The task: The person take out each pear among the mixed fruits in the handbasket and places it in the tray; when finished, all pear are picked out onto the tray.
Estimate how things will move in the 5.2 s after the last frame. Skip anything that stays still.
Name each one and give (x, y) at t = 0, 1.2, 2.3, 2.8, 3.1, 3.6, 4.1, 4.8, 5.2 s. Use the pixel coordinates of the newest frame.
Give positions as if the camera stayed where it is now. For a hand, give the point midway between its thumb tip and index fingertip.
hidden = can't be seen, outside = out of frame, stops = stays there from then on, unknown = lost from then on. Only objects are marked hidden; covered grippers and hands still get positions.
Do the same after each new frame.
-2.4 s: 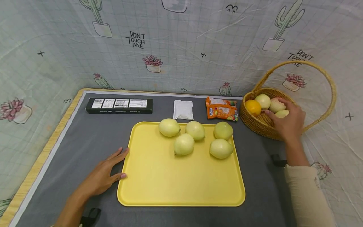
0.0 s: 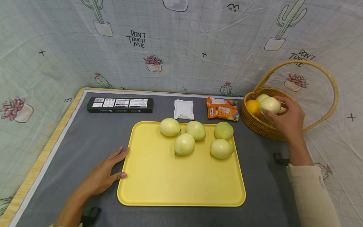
pale green pear: (271, 106) (203, 125) (161, 151) (157, 154) stops
right hand: (269, 103) (200, 127) (156, 153) (152, 156) (152, 157) (163, 147) (204, 116) (257, 94) (265, 93)

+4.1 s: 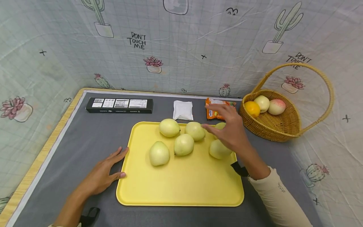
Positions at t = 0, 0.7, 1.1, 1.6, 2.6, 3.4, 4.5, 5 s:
pale green pear: (261, 104) (261, 104) (261, 104) (261, 103) (265, 100) (254, 99) (176, 115) (151, 125)
right hand: (203, 116) (255, 95) (263, 94) (261, 96) (266, 94) (255, 92) (172, 113) (146, 124)

